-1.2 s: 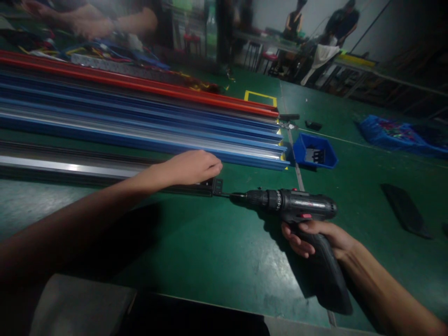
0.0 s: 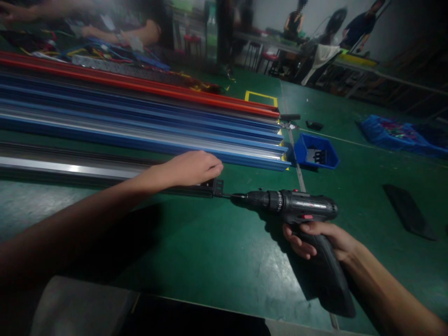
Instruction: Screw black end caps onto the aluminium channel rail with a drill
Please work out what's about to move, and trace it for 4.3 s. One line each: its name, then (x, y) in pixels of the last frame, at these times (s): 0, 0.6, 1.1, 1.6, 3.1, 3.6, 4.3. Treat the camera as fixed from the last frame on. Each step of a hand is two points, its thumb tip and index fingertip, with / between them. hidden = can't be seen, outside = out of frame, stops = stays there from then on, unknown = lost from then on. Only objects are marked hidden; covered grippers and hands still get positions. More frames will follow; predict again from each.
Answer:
left hand: (220, 169)/(212, 178) (221, 170)/(211, 178) (221, 170)/(212, 178) (222, 162)/(221, 169) (210, 183)/(216, 178) stops

